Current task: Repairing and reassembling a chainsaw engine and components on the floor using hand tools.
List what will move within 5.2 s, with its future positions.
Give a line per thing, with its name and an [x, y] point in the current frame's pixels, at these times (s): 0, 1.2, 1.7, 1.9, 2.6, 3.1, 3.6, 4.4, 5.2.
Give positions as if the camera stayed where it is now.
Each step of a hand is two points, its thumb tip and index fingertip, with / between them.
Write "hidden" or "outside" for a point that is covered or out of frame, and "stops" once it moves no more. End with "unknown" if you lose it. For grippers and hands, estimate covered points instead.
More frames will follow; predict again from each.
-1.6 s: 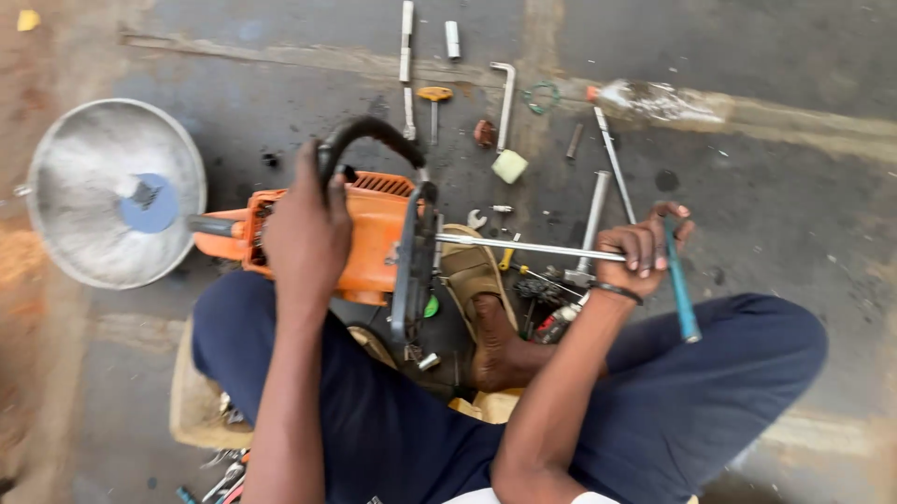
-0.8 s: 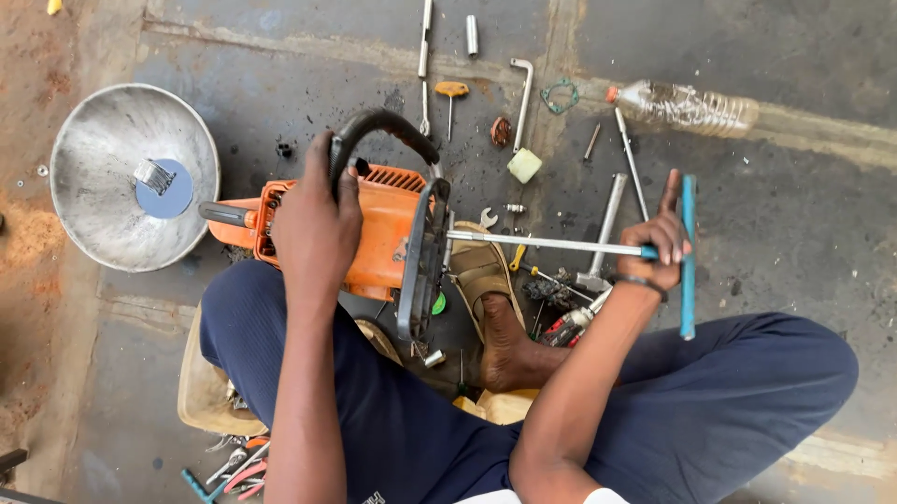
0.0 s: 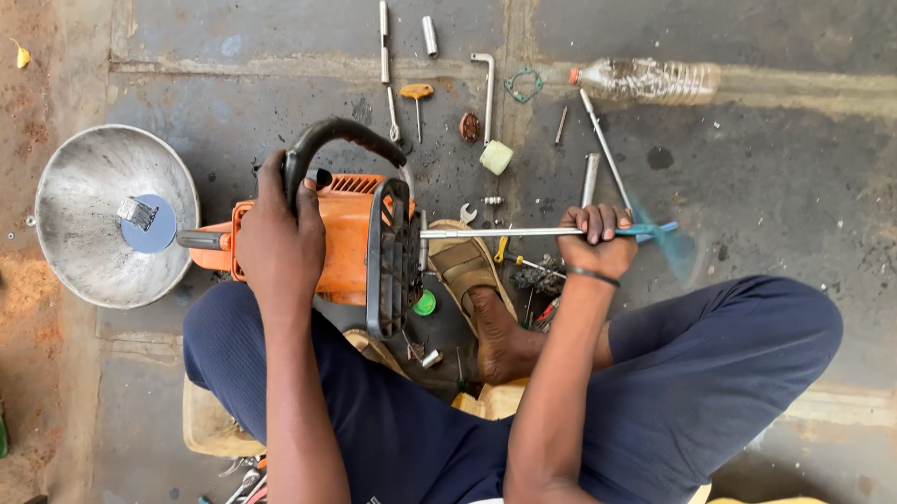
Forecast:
teal T-handle socket wrench: [568, 231] [565, 246] [570, 248] [572, 247] [586, 257] [568, 248] [565, 234] [566, 226] [585, 220]
left hand: [306, 183]/[280, 153] [305, 180]/[278, 151] [309, 180]/[282, 151] [308, 179]/[284, 151] [312, 173]/[291, 147] [307, 162]/[283, 136] [307, 170]/[282, 143] [308, 170]/[285, 143] [318, 171]/[301, 142]
right hand: [634, 202]/[628, 228] [625, 219]/[616, 246] [673, 234]/[628, 252] [656, 212]/[640, 190] [664, 259]/[665, 233] [611, 234]/[626, 222] [642, 180]/[644, 204] [641, 220]/[634, 208] [642, 210]/[624, 214]

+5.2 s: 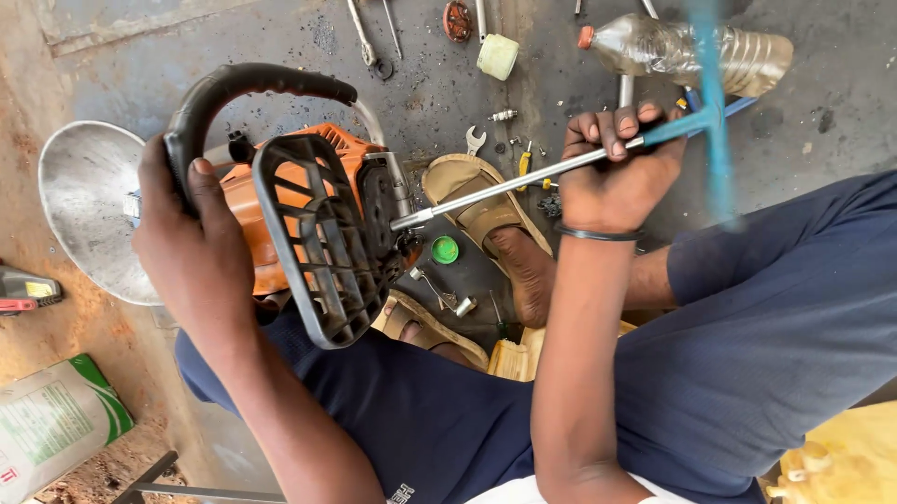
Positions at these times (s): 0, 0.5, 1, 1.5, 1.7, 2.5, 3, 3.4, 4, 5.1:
orange chainsaw body: [266, 224] [269, 228] [265, 230] [267, 228] [270, 224] [277, 231] [265, 231] [224, 234] stops
teal T-handle socket wrench: [582, 160] [567, 165] [565, 172] [663, 176] [754, 167] [645, 177] [646, 150] stops
yellow and black T-handle screwdriver: [547, 183] [547, 183] [547, 183] [547, 183] [547, 183] [547, 183] [547, 183] [547, 183] [547, 183] [546, 127]
small metal screw: hidden hidden hidden hidden hidden hidden hidden [490, 167] [496, 272] [476, 251]
left hand: [201, 166]/[166, 131] [196, 163]/[163, 134] [194, 169]/[164, 138] [194, 172]/[161, 138] [193, 174]/[160, 142] [187, 181]/[135, 149] [182, 179]/[123, 149] [382, 311]/[365, 302] [473, 310]/[482, 268] [475, 258]/[480, 249]
right hand: [682, 110]/[652, 122] [693, 99]/[641, 114] [716, 131]/[641, 154] [804, 128]/[751, 170] [859, 121]/[776, 138] [614, 169]/[664, 167] [524, 159]/[529, 149] [492, 158]/[496, 150] [507, 285]/[509, 265] [529, 142]/[537, 116]

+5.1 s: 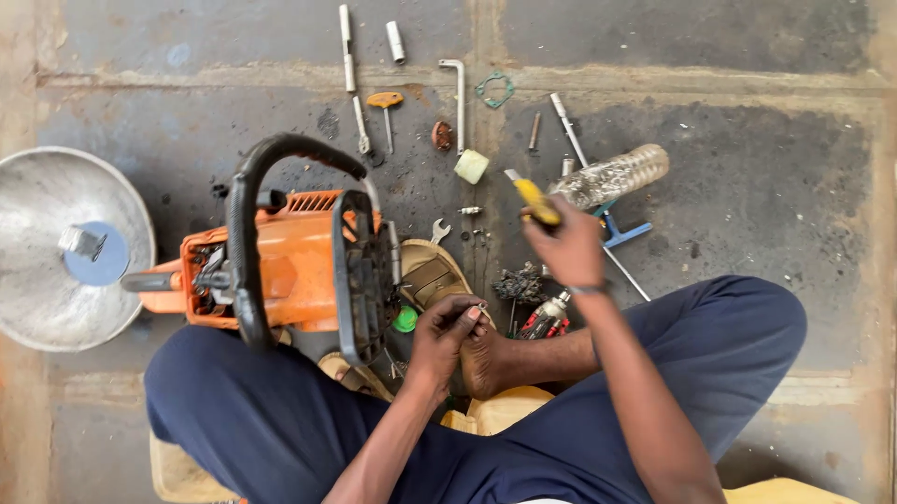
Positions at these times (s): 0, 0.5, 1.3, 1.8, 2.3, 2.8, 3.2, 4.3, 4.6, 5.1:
orange chainsaw body: [287, 266] [287, 266] [287, 266] [287, 266] [276, 253] [266, 255] [264, 250] [304, 247] [304, 247] [298, 239]
yellow and black T-handle screwdriver: [540, 213] [645, 279] [618, 289] [608, 259] [518, 200] [490, 206] [489, 202] [495, 208] [499, 218] [503, 201]
small metal screw: [479, 305] [479, 296] [475, 298] [465, 276] hidden hidden hidden hidden hidden hidden
left hand: [478, 311]/[482, 304] [474, 302]/[477, 295] [469, 304]/[471, 294] [460, 280]/[464, 269] [402, 214]/[407, 219] [365, 198]/[361, 198] [364, 201]/[364, 195] [504, 235]/[486, 184] [450, 253]/[459, 210] [390, 269]/[377, 221]
right hand: [527, 222]/[534, 204] [685, 272]/[685, 261] [652, 284]/[653, 273] [647, 256]/[658, 239] [546, 189]/[544, 187] [509, 197]/[514, 196] [511, 195]/[515, 193] [522, 168]/[496, 197] [549, 193]/[522, 169] [537, 176]/[538, 172]

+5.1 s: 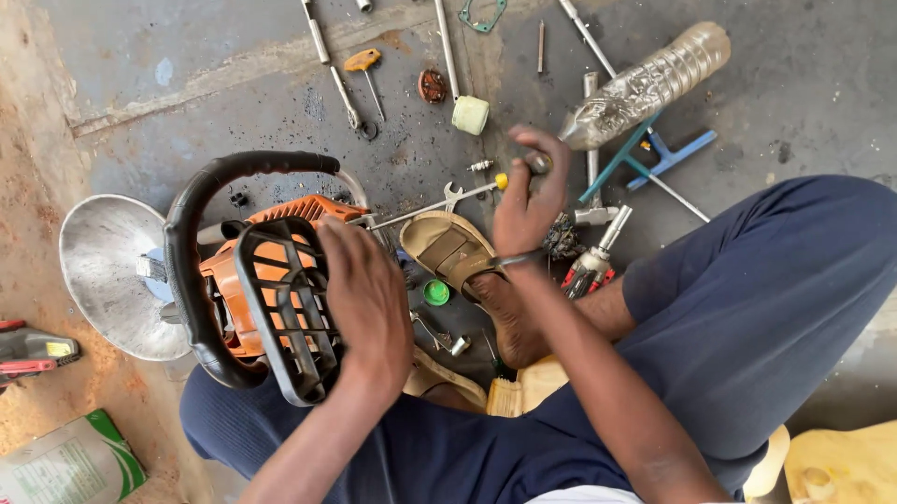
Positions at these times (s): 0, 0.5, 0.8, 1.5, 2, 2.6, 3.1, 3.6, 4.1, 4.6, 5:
orange chainsaw body: [269, 283] [270, 278] [267, 272] [278, 279] [278, 279] [310, 277] [306, 274] [314, 268] [317, 268] stops
yellow and black T-handle screwdriver: [488, 186] [485, 191] [483, 187] [507, 183] [505, 183] [515, 176] [514, 186] [520, 166] [532, 173] [526, 186] [531, 176]
left hand: [379, 285]/[356, 237] [377, 304]/[354, 272] [369, 308]/[359, 246] [502, 205]/[496, 160] [487, 205]/[490, 188] [236, 180]/[170, 163] [252, 179]/[217, 180] [255, 171]/[221, 178] [260, 176]/[223, 178] [256, 175]/[216, 183] [257, 176]/[215, 187]
right hand: [520, 148]/[521, 142] [531, 151]/[469, 150] [563, 166]/[536, 130] [565, 166]/[559, 233] [528, 207]/[520, 166] [617, 164]/[588, 130] [538, 134]/[501, 153] [599, 93]/[571, 84] [592, 143]/[576, 141] [535, 141]/[527, 129] [591, 138]/[568, 131]

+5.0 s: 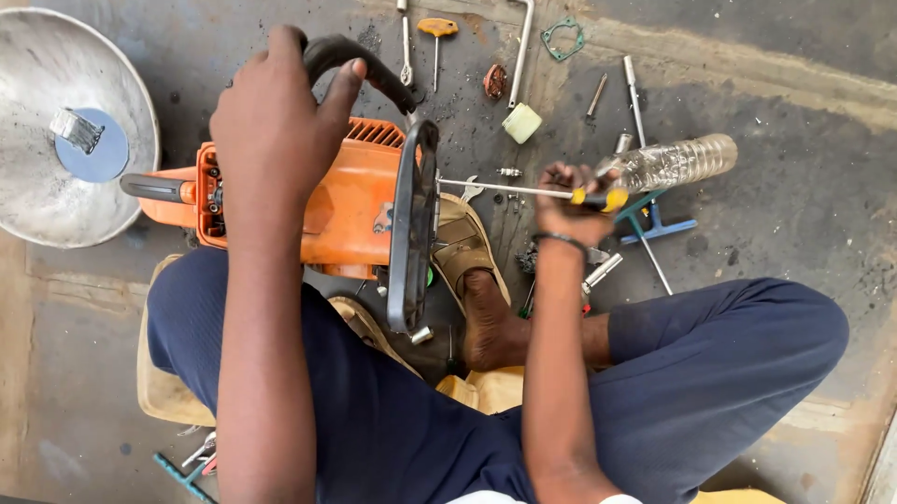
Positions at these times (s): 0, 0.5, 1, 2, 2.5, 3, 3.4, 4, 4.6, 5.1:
yellow and black T-handle screwdriver: [563, 195] [564, 202] [572, 204] [565, 208] [562, 190] [571, 190] [559, 206] [568, 169] [564, 197] [565, 200]
left hand: [361, 71]/[300, 58] [355, 65]/[297, 53] [355, 78]/[300, 72] [356, 82]/[299, 79] [353, 74]/[295, 67] [354, 75]/[298, 71] [351, 73]/[296, 67] [354, 75]/[295, 61] [357, 66]/[303, 54] [352, 73]/[293, 65]
right hand: [627, 184]/[618, 170] [615, 159]/[577, 180] [657, 189]/[647, 156] [608, 177]/[572, 180] [608, 158]/[648, 116] [650, 169]/[630, 170] [580, 179]/[570, 155] [665, 179]/[642, 148] [588, 162]/[634, 149] [603, 232]/[600, 169]

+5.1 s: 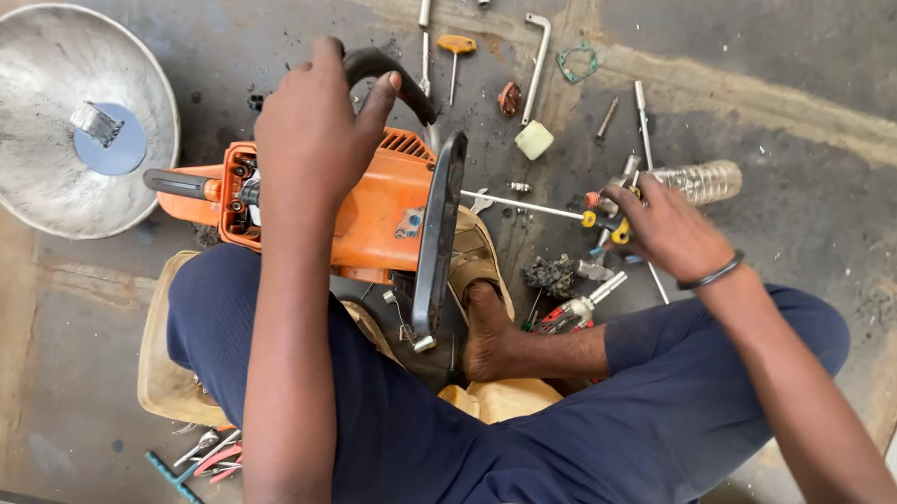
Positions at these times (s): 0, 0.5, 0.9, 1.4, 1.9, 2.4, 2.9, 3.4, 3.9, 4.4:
left hand: [392, 82]/[334, 71] [394, 75]/[336, 66] [397, 78]/[340, 66] [396, 76]/[345, 65] [404, 77]/[348, 63] [400, 81]/[344, 67] [409, 82]/[352, 62] [408, 85]/[351, 65] [391, 63]/[342, 64] [374, 42]/[319, 58]
right hand: [612, 248]/[612, 187] [615, 207]/[619, 168] [611, 274]/[623, 184] [627, 210]/[625, 205] [602, 207]/[622, 191] [605, 207]/[621, 170] [615, 234]/[608, 192] [582, 218]/[598, 199] [578, 198]/[576, 205] [575, 182]/[575, 204]

